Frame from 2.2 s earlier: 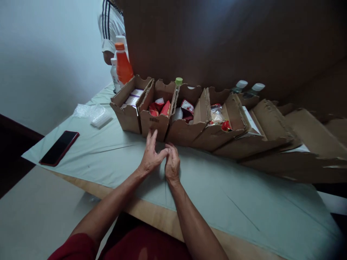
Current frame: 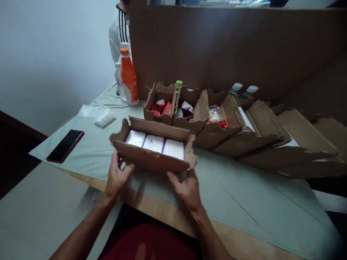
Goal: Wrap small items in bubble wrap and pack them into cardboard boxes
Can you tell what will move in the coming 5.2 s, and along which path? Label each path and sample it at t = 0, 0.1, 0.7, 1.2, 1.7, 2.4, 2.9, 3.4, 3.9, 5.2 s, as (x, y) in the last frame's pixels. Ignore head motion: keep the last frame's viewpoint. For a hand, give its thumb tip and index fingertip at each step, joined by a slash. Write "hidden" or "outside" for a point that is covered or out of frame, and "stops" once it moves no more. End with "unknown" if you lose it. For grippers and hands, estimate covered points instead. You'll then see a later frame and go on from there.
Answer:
cardboard box with white and purple packs: (154, 149) (173, 151) (186, 143) stops
clear bubble wrap strip: (105, 118) (105, 118) (105, 118) (112, 131) (163, 188) (162, 183) (171, 184) (172, 183) (170, 183) (138, 180)
left hand: (132, 161)/(124, 147) (148, 166)/(138, 149) (107, 129)/(104, 123) (112, 141)/(112, 140) (187, 223)/(185, 212) (141, 179)/(146, 170) (128, 170)/(127, 155) (143, 178)/(151, 174) (135, 169)/(135, 160) (128, 168)/(134, 153)
right hand: (169, 170)/(180, 153) (187, 168)/(194, 156) (198, 174)/(203, 164) (199, 172)/(201, 167) (206, 204)/(205, 194) (178, 191)/(183, 180) (215, 200)/(219, 191) (163, 186)/(160, 176) (202, 179)/(201, 174) (151, 201)/(145, 200)

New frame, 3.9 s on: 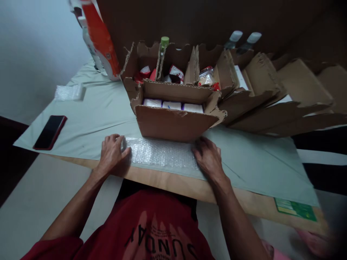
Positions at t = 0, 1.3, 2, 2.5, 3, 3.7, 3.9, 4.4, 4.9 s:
clear bubble wrap strip: (162, 155) (119, 153) (114, 137) (115, 142) (115, 144) (117, 148) (112, 165) (124, 165) (141, 147)
left hand: (128, 146)/(127, 138) (116, 145)/(121, 130) (120, 150)/(118, 137) (119, 164)/(124, 154) (121, 164)/(124, 153) (115, 167)/(117, 160) (125, 169)/(127, 159) (132, 170)/(130, 166) (139, 160)/(136, 149)
right hand: (194, 147)/(193, 143) (143, 171)/(138, 171) (141, 157)/(133, 151) (135, 156)/(129, 155) (134, 159)/(127, 156) (138, 155)/(133, 151) (135, 166)/(131, 163) (142, 177)/(141, 160) (159, 158)/(159, 156)

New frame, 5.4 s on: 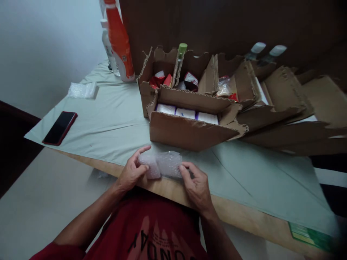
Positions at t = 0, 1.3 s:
clear bubble wrap strip: (161, 164) (186, 170)
left hand: (151, 167)/(151, 147) (137, 160)/(140, 156)
right hand: (181, 166)/(176, 169) (239, 178)/(240, 175)

